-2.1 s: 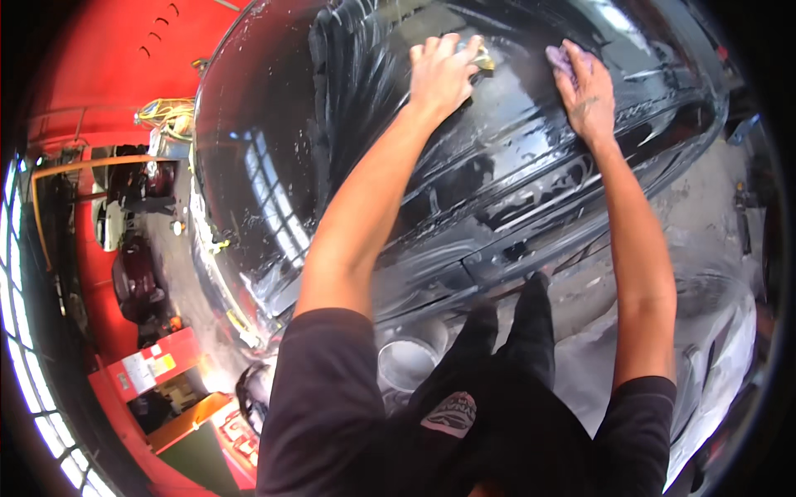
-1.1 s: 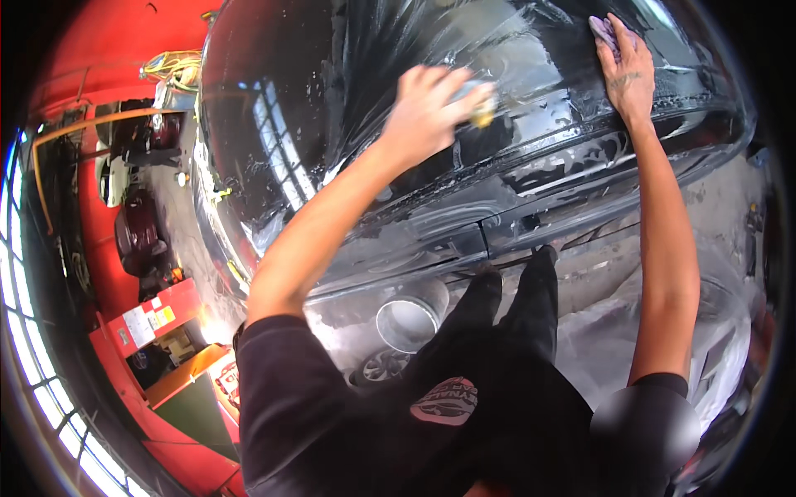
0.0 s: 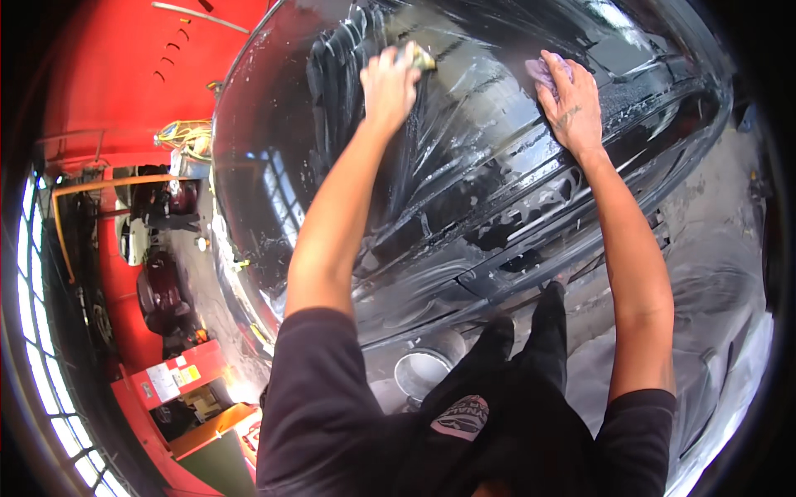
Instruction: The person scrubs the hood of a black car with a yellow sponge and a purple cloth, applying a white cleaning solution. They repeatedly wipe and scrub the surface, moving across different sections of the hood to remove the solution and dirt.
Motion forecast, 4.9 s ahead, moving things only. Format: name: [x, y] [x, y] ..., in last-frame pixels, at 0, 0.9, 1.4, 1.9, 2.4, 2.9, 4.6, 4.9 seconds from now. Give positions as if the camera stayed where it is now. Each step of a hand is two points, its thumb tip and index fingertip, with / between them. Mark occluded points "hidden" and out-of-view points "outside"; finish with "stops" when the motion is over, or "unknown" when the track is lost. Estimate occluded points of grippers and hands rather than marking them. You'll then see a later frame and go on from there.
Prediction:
yellow sandpaper sheet: [423, 58] [410, 81] [416, 140] [412, 149] [400, 185] [389, 211] [339, 55] [381, 172]
left hand: [411, 81]/[408, 54] [401, 98]/[402, 68] [403, 157]/[412, 124] [401, 167]/[407, 132] [388, 201]/[394, 174] [378, 225]/[385, 197] [338, 66]/[332, 49] [371, 178]/[369, 147]
right hand: [543, 87]/[544, 53] [546, 90]/[548, 54] [545, 90]/[549, 56] [551, 89]/[555, 56] [546, 87]/[552, 56] [549, 87]/[557, 60] [541, 89]/[539, 54] [557, 97]/[554, 60]

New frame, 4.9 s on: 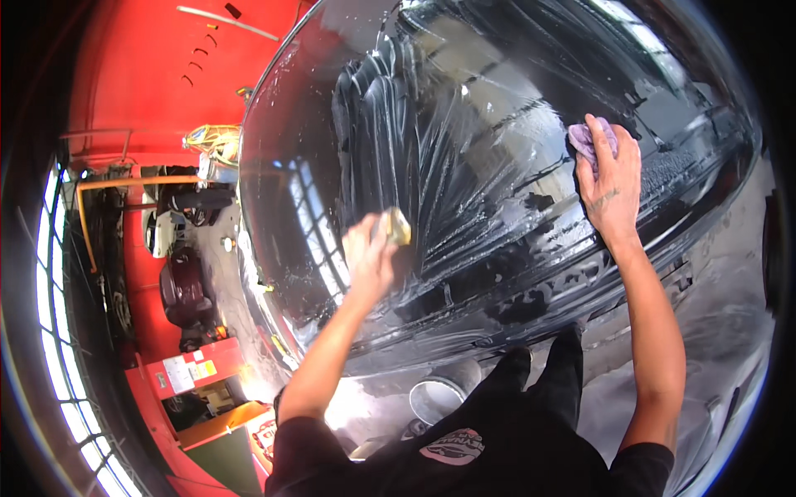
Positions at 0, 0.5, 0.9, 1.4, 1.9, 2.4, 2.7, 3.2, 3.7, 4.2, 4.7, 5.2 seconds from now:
yellow sandpaper sheet: [398, 227] [412, 226] [416, 127] [440, 103] [464, 90] [380, 57] [397, 181] [391, 170] [392, 161] [391, 153] [398, 143] [405, 144]
left hand: [388, 232]/[386, 201] [405, 229]/[402, 193] [406, 153]/[401, 120] [427, 128]/[422, 95] [451, 116]/[446, 83] [380, 82]/[367, 62] [385, 193]/[379, 161] [383, 178]/[375, 145] [385, 165]/[382, 132] [386, 156]/[382, 125] [393, 148]/[388, 115] [399, 144]/[395, 114]
right hand: [589, 156]/[590, 115] [589, 157]/[592, 114] [584, 155]/[589, 112] [582, 153]/[585, 110] [580, 151]/[584, 110] [581, 157]/[582, 112] [588, 161]/[591, 116] [591, 166]/[594, 120] [589, 167]/[592, 120] [586, 168]/[589, 121] stops

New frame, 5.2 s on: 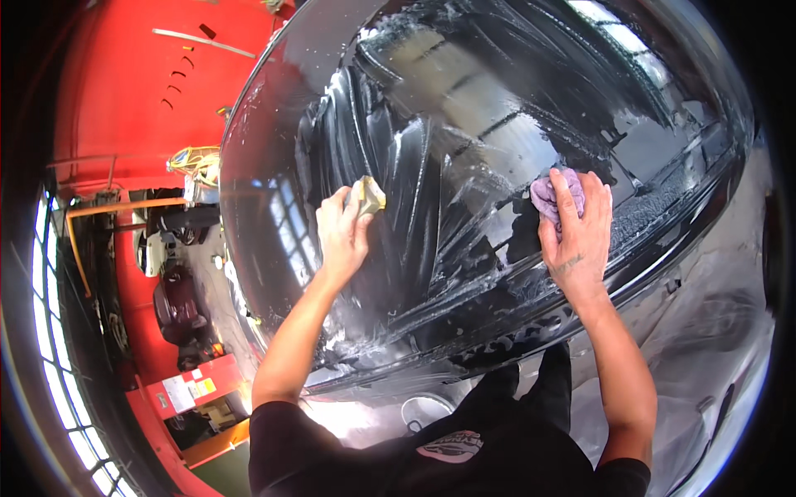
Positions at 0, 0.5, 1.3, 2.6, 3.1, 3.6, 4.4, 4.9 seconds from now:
yellow sandpaper sheet: [371, 195] [380, 169] [343, 64] [359, 205] [363, 210] [388, 231] [409, 104] [457, 158]
left hand: [365, 195]/[359, 165] [372, 176]/[365, 142] [344, 78]/[334, 63] [352, 214]/[347, 182] [359, 211]/[353, 181] [378, 231]/[374, 199] [408, 129]/[403, 96] [447, 186]/[450, 150]
right hand: [553, 220]/[559, 171] [552, 220]/[556, 171] [549, 222]/[551, 170] [556, 218]/[559, 170] [554, 220]/[559, 171] [555, 212]/[562, 166] [545, 206]/[548, 162] [547, 197]/[551, 157]

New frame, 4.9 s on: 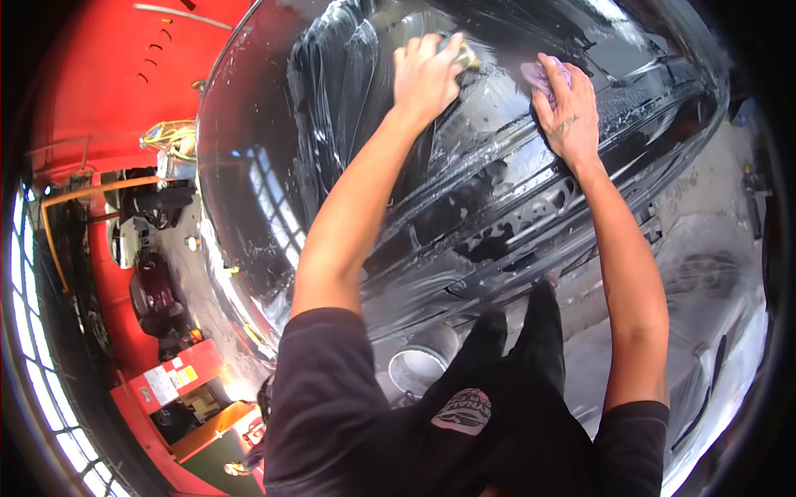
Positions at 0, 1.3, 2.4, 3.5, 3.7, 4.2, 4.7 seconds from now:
yellow sandpaper sheet: [465, 56] [360, 174] [314, 220] [302, 253] [307, 249] [305, 250] [294, 253]
purple cloth: [542, 78] [543, 76] [350, 207] [350, 207] [350, 207] [350, 207] [352, 183]
gray-green sanding block: hidden [363, 185] [387, 181] outside outside [361, 83] [432, 25]
left hand: [455, 81]/[460, 47] [380, 189]/[348, 164] [303, 233]/[296, 228] [307, 262]/[284, 272] [310, 262]/[289, 271] [311, 260]/[287, 274] [382, 193]/[372, 179]
right hand: [546, 91]/[549, 57] [543, 83]/[536, 56] [389, 190]/[381, 173] outside outside [380, 84]/[358, 70] [442, 34]/[436, 15]

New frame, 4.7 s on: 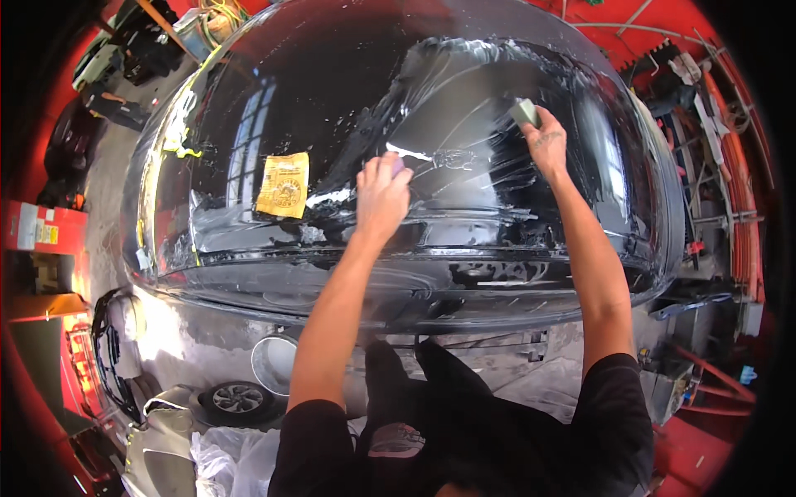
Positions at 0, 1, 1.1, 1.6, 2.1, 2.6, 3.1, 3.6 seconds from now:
purple cloth: [394, 165] [327, 200] [323, 202] [323, 209] [320, 197] [322, 202] [321, 197] [320, 206]
gray-green sanding block: [524, 113] [409, 147] [483, 94] [577, 75] [333, 156] [603, 104] [346, 159] [588, 109]
left hand: [402, 189]/[405, 174] [337, 208]/[333, 187] [332, 212]/[328, 191] [329, 225]/[326, 201] [326, 208]/[320, 188] stops
right hand: [525, 123]/[530, 110] [421, 160]/[424, 137] [487, 113]/[493, 99] [572, 83]/[581, 82] [357, 170]/[349, 145] [593, 101]/[601, 102] [367, 168]/[364, 149] [582, 116]/[589, 114]

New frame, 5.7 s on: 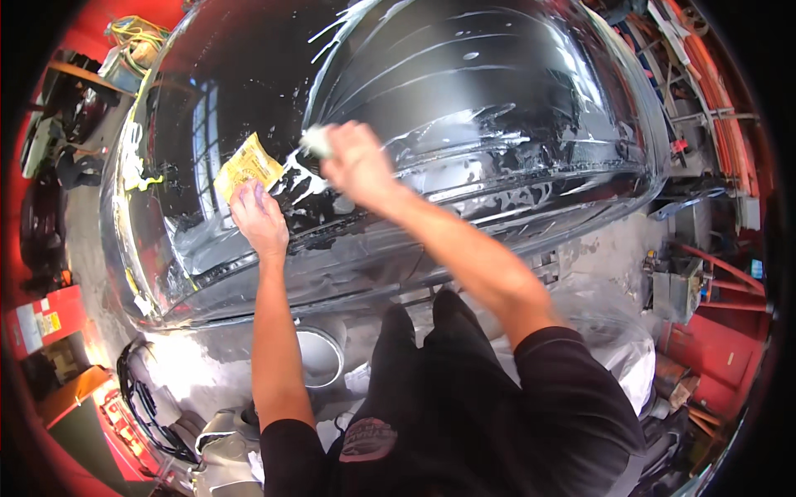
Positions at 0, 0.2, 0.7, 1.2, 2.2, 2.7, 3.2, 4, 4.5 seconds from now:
yellow sandpaper sheet: [249, 169] [249, 169] [249, 169] [249, 169] [249, 169] [249, 169] [249, 169] [252, 175] [272, 158]
purple cloth: [254, 194] [257, 196] [241, 196] [252, 199] [236, 204] [238, 198] [251, 211] [401, 171] [401, 171]
gray-green sanding block: [316, 140] [556, 96] [259, 196] [583, 112] [582, 105] [305, 174] [535, 222] [461, 144] [467, 140]
left hand: [266, 193]/[255, 178] [266, 197]/[255, 182] [254, 198]/[244, 184] [259, 200]/[248, 186] [244, 201]/[235, 191] [241, 196]/[230, 188] [257, 208]/[241, 197] [292, 159]/[268, 142] [258, 170]/[240, 158]
right hand: [342, 153]/[343, 129] [536, 109]/[547, 96] [282, 215]/[280, 188] [567, 117]/[578, 112] [582, 120]/[591, 111] [323, 194]/[315, 164] [532, 230]/[538, 209] [464, 158]/[468, 131] [472, 152]/[475, 125]

